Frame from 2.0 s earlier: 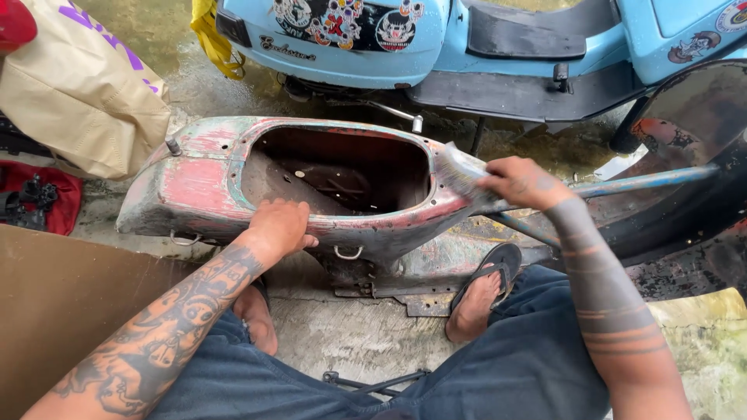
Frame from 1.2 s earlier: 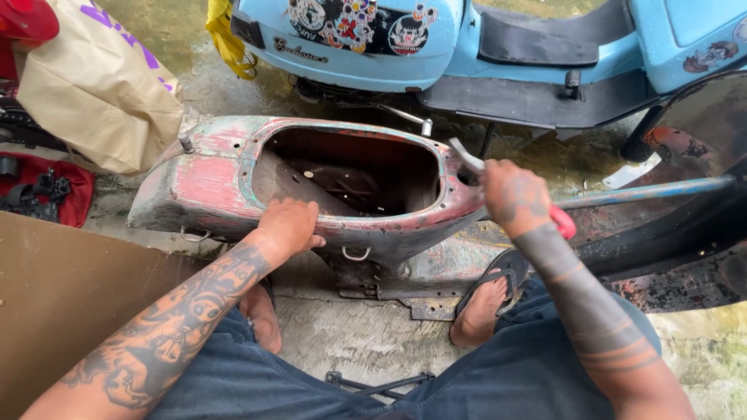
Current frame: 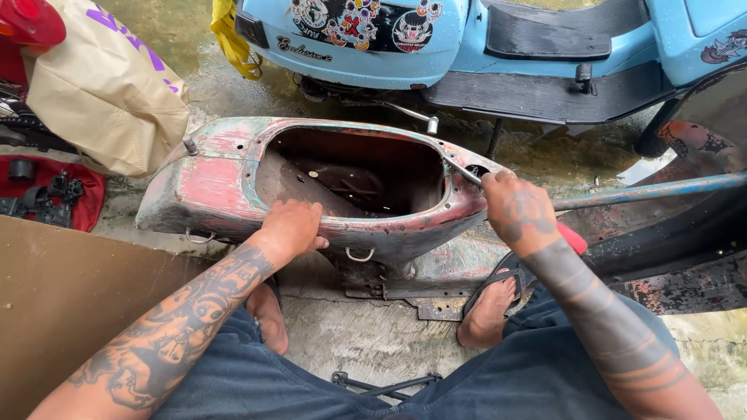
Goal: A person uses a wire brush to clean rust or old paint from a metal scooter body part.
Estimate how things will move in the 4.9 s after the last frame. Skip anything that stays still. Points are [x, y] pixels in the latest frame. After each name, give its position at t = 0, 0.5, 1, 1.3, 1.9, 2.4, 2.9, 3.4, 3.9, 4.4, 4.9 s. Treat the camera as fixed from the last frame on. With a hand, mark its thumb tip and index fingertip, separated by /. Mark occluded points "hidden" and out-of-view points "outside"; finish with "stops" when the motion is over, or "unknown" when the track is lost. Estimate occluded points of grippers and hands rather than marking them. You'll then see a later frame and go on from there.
wire brush with red handle: [496, 192] [524, 177] [523, 174] [526, 168] [479, 186] [471, 187] [470, 199] [452, 216] [466, 198] [430, 236] [465, 200]
right hand: [492, 193]/[494, 192] [518, 179]/[528, 179] [517, 178]/[523, 178] [525, 173]/[528, 173] [475, 188]/[486, 196] [469, 193]/[479, 196] [468, 203]/[476, 206] [448, 223]/[457, 223] [468, 206]/[471, 204] [429, 243]/[442, 246] [456, 207]/[473, 211]

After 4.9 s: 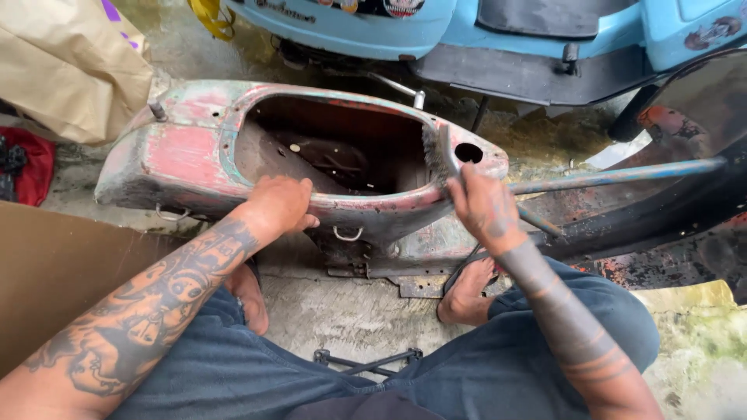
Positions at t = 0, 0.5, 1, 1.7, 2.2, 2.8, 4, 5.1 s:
wire brush with red handle: [456, 176] [420, 251] [426, 257] [423, 293] [406, 324] [420, 187] [426, 273] [419, 213]
left hand: [312, 221]/[298, 197] [335, 224]/[324, 194] [337, 224]/[326, 191] [334, 223]/[323, 195] [333, 214]/[321, 190] [334, 213]/[319, 182] [339, 220]/[332, 183] [361, 218]/[348, 195]
right hand: [447, 183]/[464, 187] [417, 258]/[425, 271] [422, 263]/[432, 272] [417, 295]/[424, 302] [401, 354]/[402, 329] [421, 221]/[426, 180] [422, 309]/[430, 272] [412, 254]/[424, 215]

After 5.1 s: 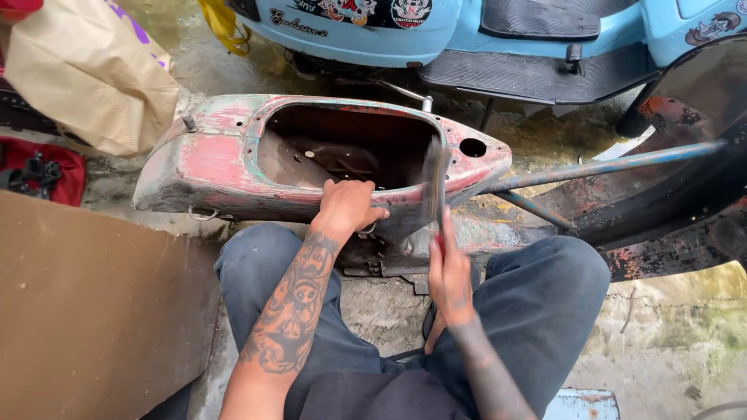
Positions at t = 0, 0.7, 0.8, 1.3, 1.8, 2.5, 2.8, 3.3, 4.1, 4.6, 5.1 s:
wire brush with red handle: [440, 204] [442, 217] [444, 250] [436, 202] [443, 168] [448, 183] [449, 247] [433, 262] [449, 229] [437, 271] [439, 244]
right hand: [434, 243]/[445, 206] [434, 261]/[449, 227] [438, 290]/[451, 257] [431, 240]/[443, 204] [438, 207]/[448, 171] [438, 225]/[454, 191] [444, 281]/[457, 249] [432, 303]/[441, 270] [442, 268]/[456, 233] [432, 306]/[442, 273] [431, 278]/[445, 247]

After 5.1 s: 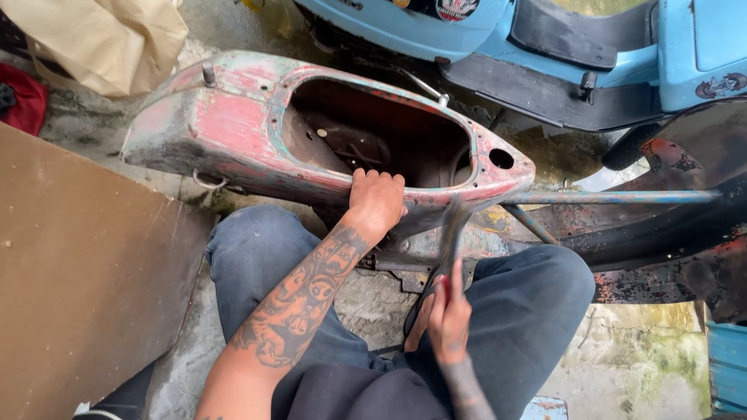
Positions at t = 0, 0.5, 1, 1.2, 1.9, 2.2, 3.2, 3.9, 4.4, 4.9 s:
wire brush with red handle: [451, 254] [473, 194] [484, 187] [437, 263] [432, 275] [463, 182] [452, 229] [456, 197] [448, 219] [436, 259]
left hand: [403, 212]/[391, 188] [403, 211]/[391, 188] [398, 215]/[391, 191] [396, 213]/[391, 192] [397, 214]/[391, 190] [397, 214]/[392, 190] [396, 214]/[392, 189] [389, 206]/[392, 195] [391, 205]/[393, 194] [395, 209]/[397, 190]
right hand: [438, 287]/[457, 258] [452, 226]/[479, 197] [463, 223]/[490, 196] [425, 292]/[444, 268] [424, 309]/[439, 282] [447, 221]/[468, 193] [440, 263]/[455, 240] [437, 233]/[463, 208] [431, 256]/[455, 227] [423, 287]/[442, 261]

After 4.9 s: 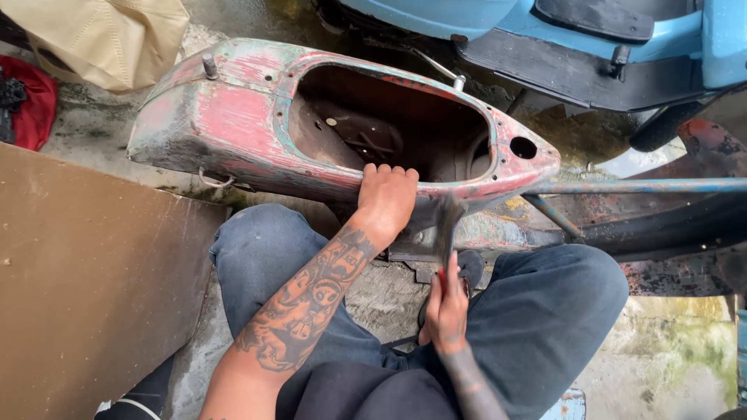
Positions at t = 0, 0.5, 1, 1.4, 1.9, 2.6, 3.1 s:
wire brush with red handle: [446, 251] [437, 268] [459, 219] [479, 185] [485, 214] [489, 174] [473, 222]
right hand: [433, 280]/[453, 253] [426, 303]/[442, 275] [444, 257]/[466, 230] [458, 222]/[485, 192] [466, 245]/[492, 219] [467, 214]/[494, 184] [455, 253]/[478, 227]

